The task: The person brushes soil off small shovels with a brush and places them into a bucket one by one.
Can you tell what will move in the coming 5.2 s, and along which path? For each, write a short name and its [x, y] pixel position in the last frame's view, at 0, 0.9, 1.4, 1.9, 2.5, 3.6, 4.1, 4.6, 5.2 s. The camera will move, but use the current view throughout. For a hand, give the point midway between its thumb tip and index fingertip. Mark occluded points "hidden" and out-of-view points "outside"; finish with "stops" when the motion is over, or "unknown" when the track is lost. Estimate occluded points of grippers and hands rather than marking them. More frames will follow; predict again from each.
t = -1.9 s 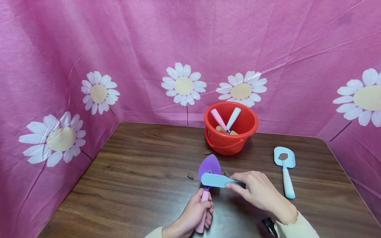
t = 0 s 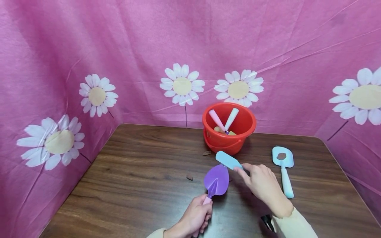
purple trowel with pink handle: [213, 188] [207, 184] [210, 187] [212, 186] [211, 186] [212, 184] [214, 187] [209, 182] [211, 183]
light blue brush: [233, 165] [227, 175] [231, 165] [215, 183] [222, 175] [217, 180] [234, 163] [221, 181] [236, 160]
right hand: [242, 170] [237, 183] [239, 174] [227, 194] [230, 182] [227, 190] [241, 171] [231, 188] [245, 167]

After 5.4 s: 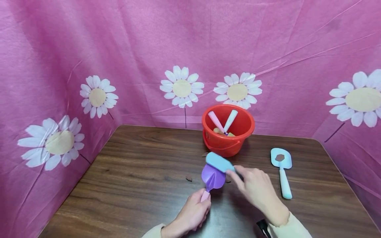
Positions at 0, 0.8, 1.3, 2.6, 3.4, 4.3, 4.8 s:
purple trowel with pink handle: [210, 184] [213, 186] [209, 181] [211, 182] [211, 183] [227, 127] [231, 130]
light blue brush: [226, 167] [232, 164] [225, 172] [217, 180] [243, 167] [247, 174] [249, 174]
left hand: [214, 208] [213, 210] [213, 203] [215, 206] [213, 210] [222, 136] [228, 134]
right hand: [235, 176] [240, 172] [236, 182] [230, 191] [253, 176] [257, 183] [260, 184]

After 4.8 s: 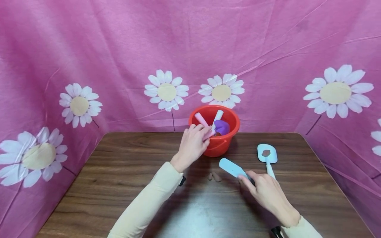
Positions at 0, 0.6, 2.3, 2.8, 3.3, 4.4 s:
light blue brush: [237, 172] [255, 164] [277, 151] [277, 151] [279, 152] [265, 152]
light blue square shovel: [268, 165] [268, 165] [268, 164] [267, 165] [261, 164] [207, 189]
left hand: [214, 134] [209, 132] [280, 191] [276, 184] [271, 186] [220, 224]
right hand: [247, 180] [267, 172] [289, 160] [289, 160] [289, 160] [276, 161]

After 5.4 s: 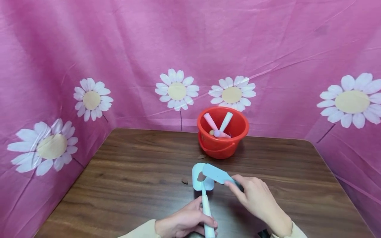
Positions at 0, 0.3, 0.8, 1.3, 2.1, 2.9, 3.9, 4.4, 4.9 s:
light blue brush: [221, 177] [213, 188] [213, 186] [218, 179] [214, 187] [222, 174] [218, 179] [223, 173] [218, 183]
left hand: [219, 217] [221, 216] [219, 219] [221, 223] [219, 219] [220, 226] [218, 220] [221, 223] [220, 217]
right hand: [232, 189] [225, 198] [225, 196] [230, 190] [227, 198] [234, 186] [230, 191] [233, 183] [232, 192]

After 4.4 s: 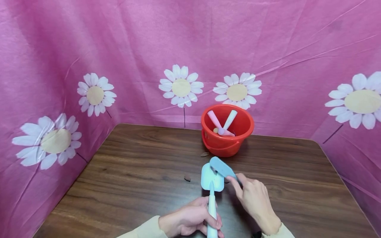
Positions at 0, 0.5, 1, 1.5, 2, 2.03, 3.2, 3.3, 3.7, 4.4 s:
light blue brush: [226, 171] [222, 181] [227, 176] [226, 173] [219, 185] [219, 182] [233, 171] [232, 170] [223, 186] [232, 170]
right hand: [237, 182] [235, 191] [240, 186] [236, 183] [231, 194] [232, 192] [244, 183] [244, 182] [236, 196] [243, 182]

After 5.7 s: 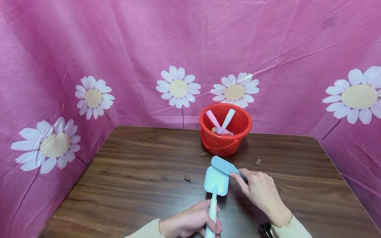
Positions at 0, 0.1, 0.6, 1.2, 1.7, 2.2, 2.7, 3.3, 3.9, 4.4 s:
light blue brush: [229, 169] [227, 172] [220, 186] [229, 171] [237, 164] [245, 161] [236, 167] [216, 185] [220, 180] [229, 171]
light blue square shovel: [214, 197] [213, 195] [211, 192] [214, 198] [215, 196] [213, 188] [209, 186] [210, 192] [210, 196] [210, 196]
left hand: [224, 225] [223, 222] [223, 218] [222, 227] [223, 225] [215, 205] [215, 199] [220, 208] [220, 215] [220, 216]
right hand: [240, 180] [238, 183] [235, 196] [242, 182] [249, 175] [255, 171] [246, 175] [228, 195] [232, 192] [240, 184]

